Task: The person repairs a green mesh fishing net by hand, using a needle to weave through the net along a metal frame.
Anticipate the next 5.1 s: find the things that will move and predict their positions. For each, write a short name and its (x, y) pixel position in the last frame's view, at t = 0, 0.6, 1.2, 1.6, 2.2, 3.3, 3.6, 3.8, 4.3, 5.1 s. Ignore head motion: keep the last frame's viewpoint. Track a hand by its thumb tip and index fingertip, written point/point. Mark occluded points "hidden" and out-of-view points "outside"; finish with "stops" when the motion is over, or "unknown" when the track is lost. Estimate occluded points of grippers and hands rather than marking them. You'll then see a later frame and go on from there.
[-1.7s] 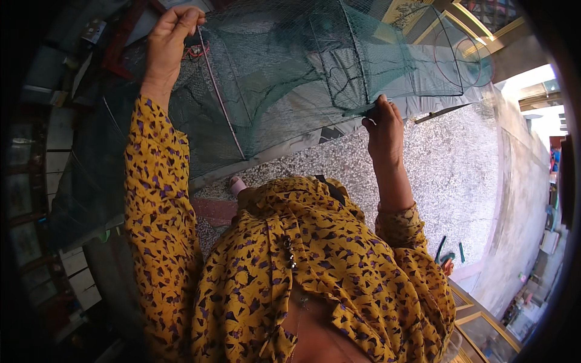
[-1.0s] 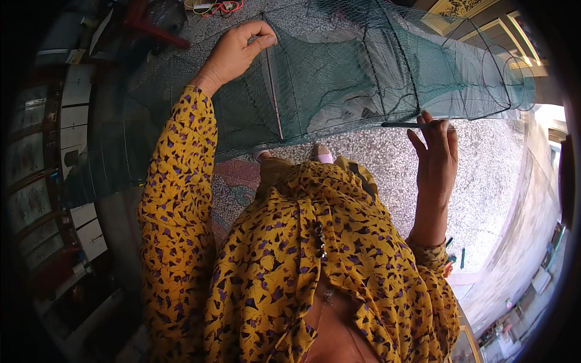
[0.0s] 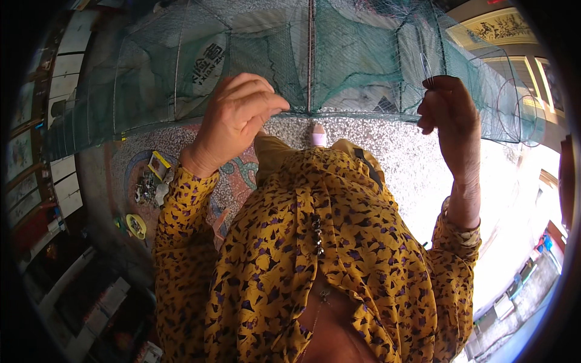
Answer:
green mesh fishing net trap: (281, 59) (274, 70) (268, 65) (266, 55) (258, 56) (303, 61) (297, 58) (295, 58) (290, 55) (292, 62)
netting needle with dark twine: (426, 73) (333, 102) hidden hidden (521, 151) (361, 105) (365, 99) (319, 102) (301, 112) (492, 139)
left hand: (278, 109)/(285, 103) (311, 139)/(318, 132) (316, 136)/(319, 130) (304, 133)/(301, 120) (318, 110)/(316, 78) (334, 99)/(335, 103) (319, 94)/(321, 102) (292, 91)/(297, 100) (290, 96)/(298, 102) (343, 129)/(345, 124)
right hand: (424, 100)/(419, 89) (355, 96)/(344, 94) (306, 114)/(296, 107) (271, 132)/(262, 124) unknown

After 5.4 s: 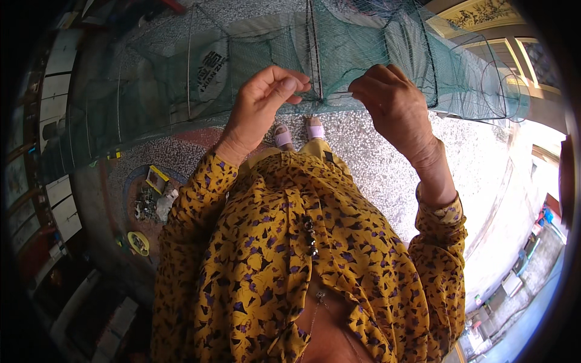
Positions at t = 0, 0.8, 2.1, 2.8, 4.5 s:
netting needle with dark twine: (345, 93) (340, 91) (341, 73) (365, 81) hidden
left hand: (293, 81)/(301, 86) (290, 85)/(294, 93) (285, 68)/(296, 72) (312, 75)/(316, 83) (289, 92)/(296, 96)
right hand: (362, 92)/(356, 91) (327, 96)/(329, 82) (356, 71)/(351, 71) (356, 81)/(354, 74) (414, 62)/(412, 60)

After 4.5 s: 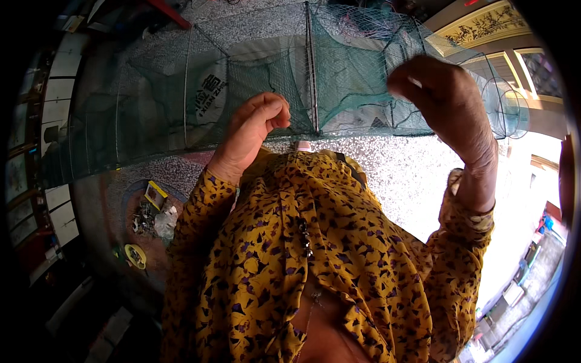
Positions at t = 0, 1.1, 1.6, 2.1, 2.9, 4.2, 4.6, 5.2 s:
green mesh fishing net trap: (272, 73) (269, 74) (252, 77) (265, 72) (258, 75) (258, 64) (236, 79) (240, 80)
netting needle with dark twine: hidden (327, 101) (409, 83) (529, 81) (340, 90) hidden (349, 78) (317, 80)
left hand: (286, 109)/(292, 112) (278, 92)/(285, 102) (294, 92)/(296, 98) (301, 86)/(308, 91) (299, 88)/(303, 96) (295, 78)/(303, 80) (281, 70)/(288, 77) (279, 73)/(285, 79)
right hand: (395, 77)/(394, 75) (318, 106)/(319, 89) (265, 60)/(253, 50) unknown

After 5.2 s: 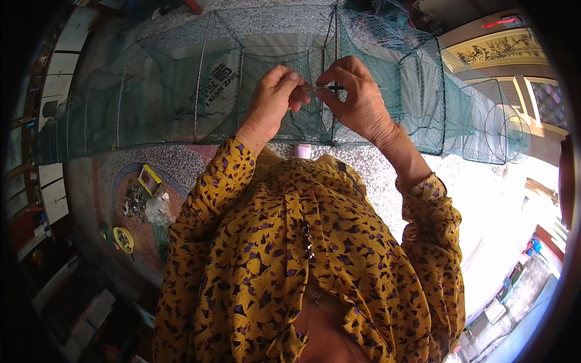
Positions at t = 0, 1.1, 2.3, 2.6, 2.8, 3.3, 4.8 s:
green mesh fishing net trap: (254, 77) (271, 74) (252, 74) (249, 69) (256, 78) (257, 81) (245, 80)
netting needle with dark twine: (332, 88) (508, 105) (330, 81) (266, 81) (265, 38) (471, 84) (257, 51)
left hand: (295, 75)/(301, 81) (330, 99)/(335, 94) (296, 71)/(302, 77) (290, 76)/(296, 77) (322, 85)/(318, 74) (326, 80)/(332, 81) (296, 63)/(300, 64)

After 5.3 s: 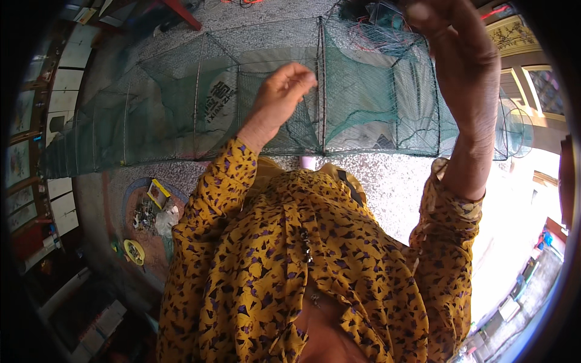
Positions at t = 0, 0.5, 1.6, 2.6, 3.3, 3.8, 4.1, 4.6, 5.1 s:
green mesh fishing net trap: (250, 91) (284, 101) (261, 103) (250, 114) (245, 113) (242, 113) (240, 113) (258, 116) (260, 117)
netting needle with dark twine: (318, 50) (391, 44) (347, 99) hidden (339, 98) (321, 100) (300, 102) (392, 55) (529, 116)
left hand: (312, 77)/(315, 85) (281, 55)/(286, 60) (306, 92)/(309, 97) (307, 96)/(314, 102) (297, 88)/(301, 98) (286, 90)/(291, 98) (283, 93)/(288, 99) (325, 100)/(320, 97) (332, 111)/(335, 104)
right hand: (412, 1)/(413, 5) (399, 55)/(394, 43) (338, 101)/(342, 95) unknown

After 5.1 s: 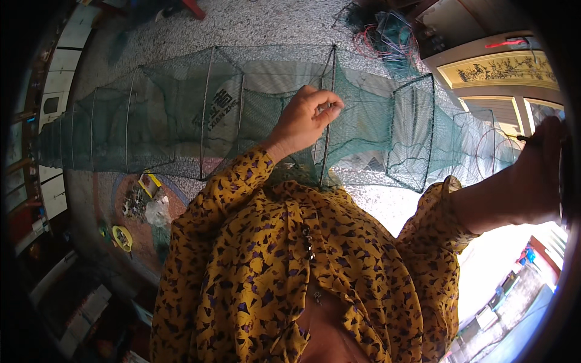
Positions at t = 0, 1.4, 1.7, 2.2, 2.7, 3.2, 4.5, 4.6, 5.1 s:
green mesh fishing net trap: (263, 111) (241, 104) (244, 107) (263, 109) (293, 116) (294, 123) (264, 111) (268, 109) (290, 115)
netting needle with dark twine: (527, 139) (310, 93) (251, 74) (493, 116) (368, 82) (347, 87) (375, 46) (461, 73) (370, 61)
left hand: (336, 112)/(339, 105) (287, 82)/(291, 89) (306, 85)/(303, 83) (338, 101)/(341, 95) (303, 65)/(310, 71) (313, 77)/(315, 84) (337, 98)/(339, 78) (342, 102)/(347, 83) (300, 57)/(307, 63)

